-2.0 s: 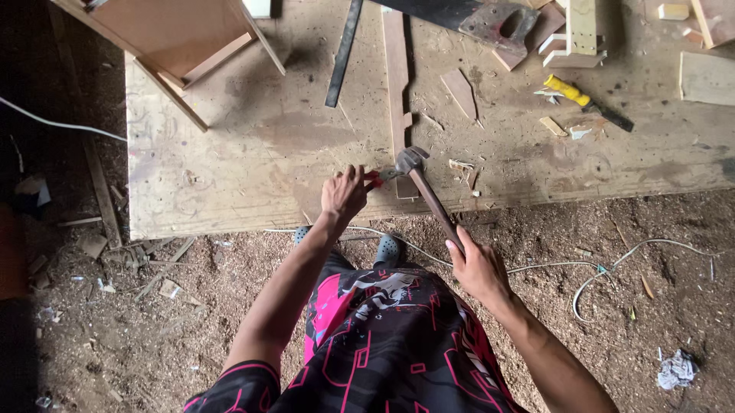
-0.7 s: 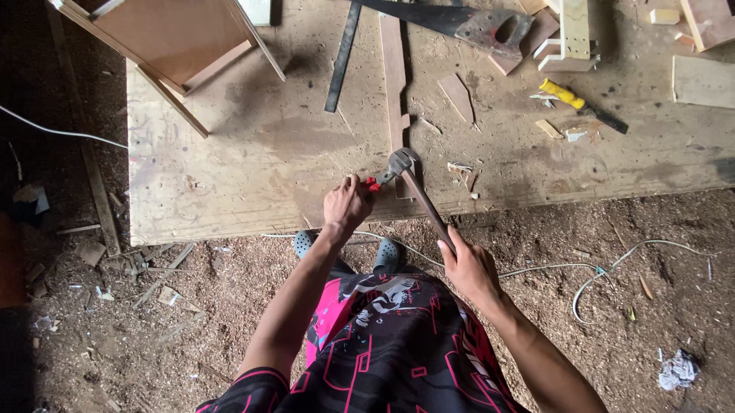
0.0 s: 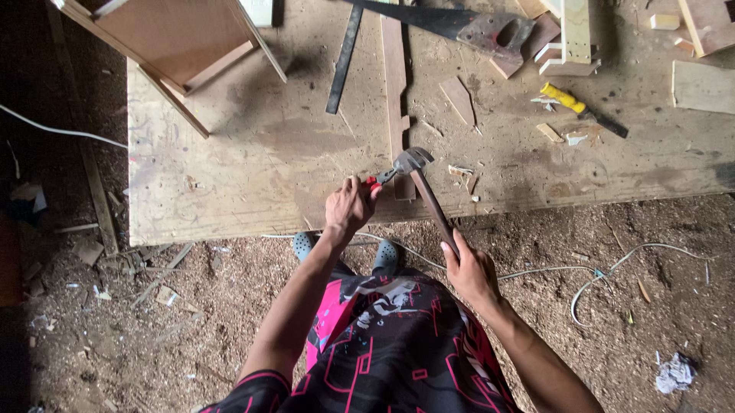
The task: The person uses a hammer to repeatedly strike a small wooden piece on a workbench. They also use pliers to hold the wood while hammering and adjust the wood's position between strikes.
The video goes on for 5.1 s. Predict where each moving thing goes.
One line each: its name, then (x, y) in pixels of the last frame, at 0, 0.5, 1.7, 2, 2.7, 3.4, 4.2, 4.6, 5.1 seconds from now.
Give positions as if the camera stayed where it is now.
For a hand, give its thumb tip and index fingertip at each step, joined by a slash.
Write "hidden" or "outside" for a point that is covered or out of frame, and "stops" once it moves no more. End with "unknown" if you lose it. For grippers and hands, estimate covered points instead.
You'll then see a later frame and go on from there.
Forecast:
claw hammer with wooden handle: (428, 198) (420, 199) (414, 187) (413, 187) (417, 185) (414, 187) (411, 187) (417, 199) (427, 204)
right hand: (445, 246)/(453, 228) (444, 245)/(451, 227) (439, 236)/(446, 216) (438, 235)/(446, 214) (444, 233)/(449, 212) (440, 233)/(447, 214) (437, 236)/(444, 217) (435, 246)/(443, 228) (444, 254)/(454, 237)

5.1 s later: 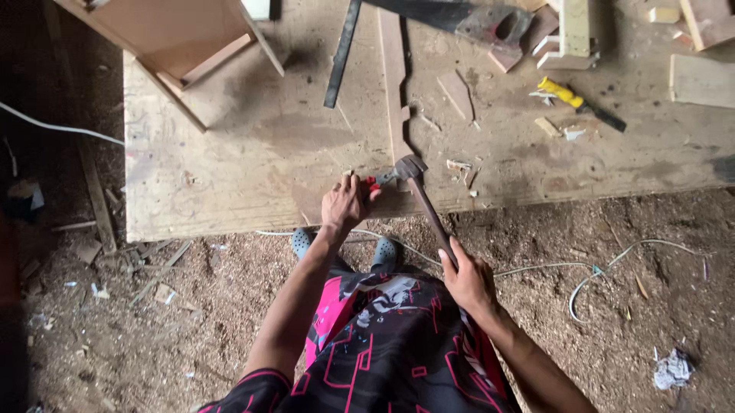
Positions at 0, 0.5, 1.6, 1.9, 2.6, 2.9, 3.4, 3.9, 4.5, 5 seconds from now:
claw hammer with wooden handle: (426, 204) (421, 213) (432, 209) (437, 202) (443, 202) (440, 202) (430, 206) (431, 205) (433, 203) (424, 201)
left hand: (378, 191)/(353, 181) (382, 193)/(359, 181) (379, 202)/(358, 199) (378, 197)/(357, 195) (378, 197)/(357, 195) (379, 199)/(354, 193) (383, 200)/(357, 192) (385, 198)/(365, 181) (385, 198)/(369, 182) (383, 189)/(360, 181)
right hand: (443, 254)/(453, 237) (440, 261)/(449, 244) (446, 259)/(455, 244) (449, 255)/(449, 250) (451, 256)/(448, 256) (454, 255)/(460, 241) (451, 257)/(458, 239) stops

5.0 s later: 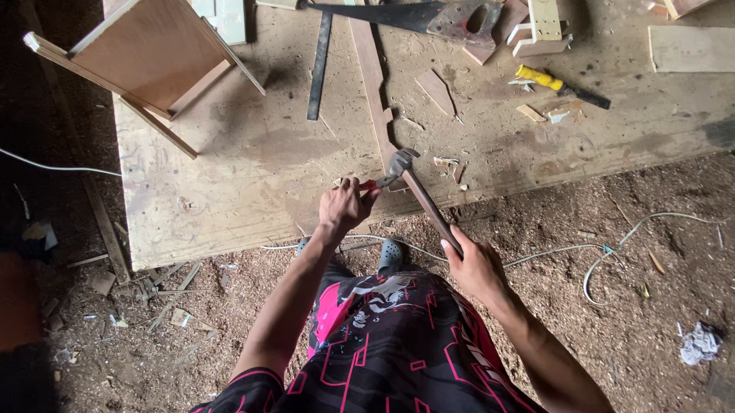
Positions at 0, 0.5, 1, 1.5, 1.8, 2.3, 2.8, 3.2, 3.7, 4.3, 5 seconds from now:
claw hammer with wooden handle: (421, 196) (420, 194) (416, 197) (416, 198) (421, 196) (427, 195) (424, 195) (426, 189) (425, 193) (436, 195) (453, 183)
red-handled pliers: (376, 185) (376, 186) (375, 187) (375, 186) (373, 182) (374, 183) (380, 182) (380, 178) (375, 186) (362, 180) (382, 164)
left hand: (379, 188)/(356, 182) (380, 191)/(357, 188) (376, 192)/(355, 193) (378, 196)/(367, 184) (377, 183)/(356, 182) (375, 187)/(364, 188) (384, 190)/(370, 179) (384, 186)/(362, 179) (376, 189)/(363, 190) (361, 186)/(357, 200) (381, 171)/(377, 184)
right hand: (448, 248)/(456, 227) (445, 242)/(451, 223) (444, 244)/(450, 225) (444, 245)/(452, 226) (446, 248)/(454, 228) (450, 247)/(454, 230) (444, 248)/(452, 229) (449, 242)/(458, 223) (446, 244)/(454, 225) (441, 230)/(439, 230) (435, 147)/(433, 161)

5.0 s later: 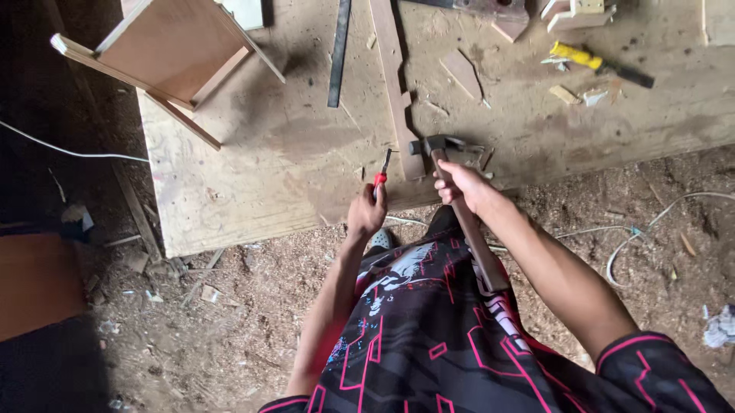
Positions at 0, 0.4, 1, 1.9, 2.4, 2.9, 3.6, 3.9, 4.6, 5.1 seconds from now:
claw hammer with wooden handle: (456, 197) (449, 131) (447, 143) (443, 141) (447, 144) (450, 140) (442, 146) stops
red-handled pliers: (381, 176) (387, 176) (398, 189) (404, 185) (404, 183) (409, 181) (418, 179) stops
left hand: (381, 185)/(376, 196) (396, 190)/(383, 190) (418, 194)/(403, 196) (420, 191)/(409, 198) (424, 178)/(419, 181) (423, 183)/(425, 181) (436, 175)/(437, 182) stops
right hand: (438, 159)/(435, 173) (445, 140)/(456, 141) (448, 149)/(456, 145) (445, 147)/(446, 144) (450, 152)/(456, 153) (451, 148)/(458, 151) (444, 151)/(448, 147) stops

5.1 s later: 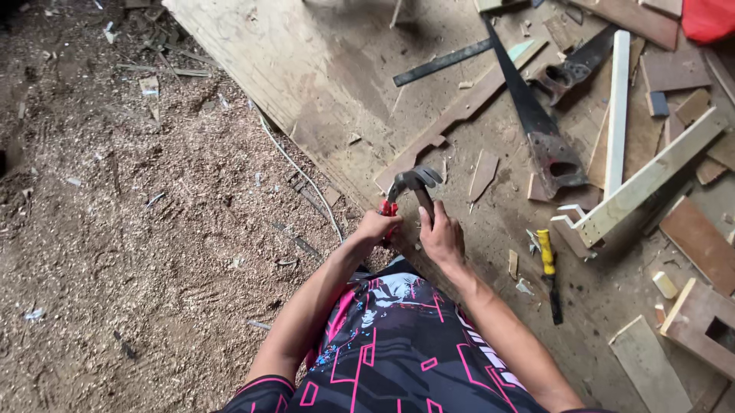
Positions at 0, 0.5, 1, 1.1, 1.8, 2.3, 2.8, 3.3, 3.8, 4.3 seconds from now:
claw hammer with wooden handle: (425, 201) (432, 199) (433, 199) (432, 203) (431, 204) (434, 204) (432, 195) (464, 192) (476, 205) (476, 205)
red-handled pliers: (389, 205) (391, 202) (394, 199) (394, 204) (392, 201) (390, 201) (392, 204) (404, 214) (409, 211) (384, 180)
left hand: (402, 218)/(397, 224) (401, 217)/(396, 225) (403, 216)/(396, 224) (404, 216)/(397, 224) (403, 216)/(396, 223) (401, 214)/(396, 222) (402, 219)/(396, 226) (409, 233)/(403, 226) (409, 222)/(404, 223) (385, 200)/(380, 192)
right hand: (422, 205)/(430, 205) (427, 208)/(435, 208) (428, 210)/(436, 211) (427, 212)/(435, 214) (427, 213)/(430, 212) (429, 210)/(434, 211) (431, 203)/(431, 205) (457, 190)/(470, 189) (449, 194)/(445, 196) (442, 203)/(440, 201)

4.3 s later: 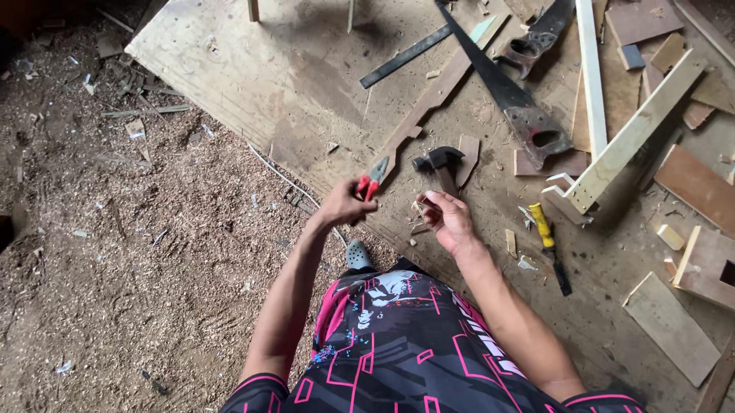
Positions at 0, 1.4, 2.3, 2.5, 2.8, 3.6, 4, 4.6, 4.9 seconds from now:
claw hammer with wooden handle: (449, 187) (449, 187) (449, 187) (449, 187) (448, 189) (430, 191) (407, 201) (407, 197) (438, 187)
red-handled pliers: (371, 182) (379, 234) (367, 226) (365, 219) (350, 188) (357, 184) stops
small metal nail: (421, 203) (375, 208) (386, 205) (386, 201) hidden hidden hidden hidden hidden
left hand: (374, 202)/(369, 195) (383, 255)/(388, 244) (369, 237)/(360, 228) (361, 232)/(352, 229) (344, 192)/(332, 198) (343, 183)/(333, 183) (349, 186)/(334, 181) stops
right hand: (431, 194)/(428, 193) (384, 214)/(382, 206) (390, 211)/(388, 204) (393, 211)/(390, 203) (431, 213)/(449, 193) (443, 226)/(446, 223) (428, 227)/(435, 229) (429, 222)/(437, 228) (446, 222)/(446, 222)

